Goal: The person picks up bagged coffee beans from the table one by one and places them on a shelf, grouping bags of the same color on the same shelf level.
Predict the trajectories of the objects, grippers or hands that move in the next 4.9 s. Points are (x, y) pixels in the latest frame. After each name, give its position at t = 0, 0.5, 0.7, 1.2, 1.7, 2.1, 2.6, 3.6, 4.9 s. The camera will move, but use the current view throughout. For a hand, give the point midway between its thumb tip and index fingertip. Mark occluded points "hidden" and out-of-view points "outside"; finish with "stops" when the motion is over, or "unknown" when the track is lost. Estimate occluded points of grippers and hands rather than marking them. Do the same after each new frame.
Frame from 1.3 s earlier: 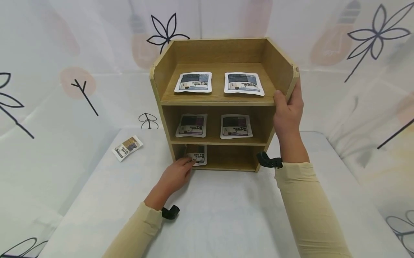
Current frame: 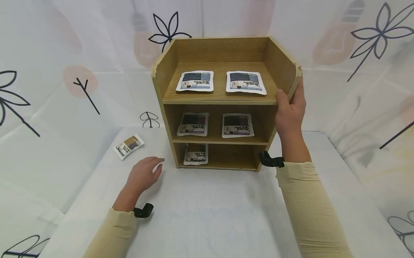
white coffee bag with yellow-brown label: (129, 146) (129, 146) (129, 146) (129, 146) (129, 146) (130, 145) (131, 145) (135, 145) (142, 148)
left hand: (168, 164) (155, 162) (150, 160) (140, 159) (135, 155) (133, 153) (133, 153) (138, 149) (140, 149)

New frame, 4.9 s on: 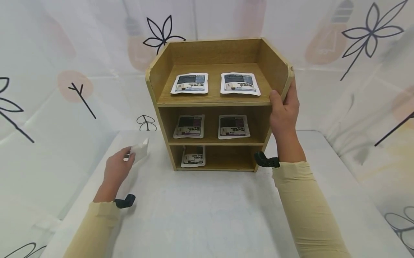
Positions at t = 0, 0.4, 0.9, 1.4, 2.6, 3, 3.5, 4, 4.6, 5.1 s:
white coffee bag with yellow-brown label: (138, 151) (142, 155) (150, 166) (160, 175) (199, 175) (211, 168) (219, 165) (226, 163) (231, 163) (233, 164)
left hand: (137, 152) (141, 155) (148, 167) (160, 171) (198, 170) (209, 165) (219, 162) (227, 162) (237, 165) (241, 174)

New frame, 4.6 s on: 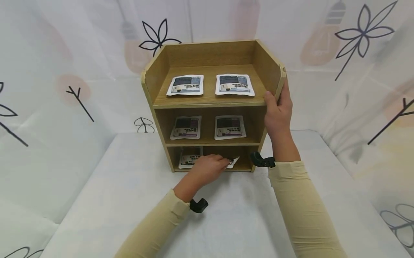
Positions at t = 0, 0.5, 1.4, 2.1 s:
left hand: (234, 166) (238, 174) (239, 166) (237, 165)

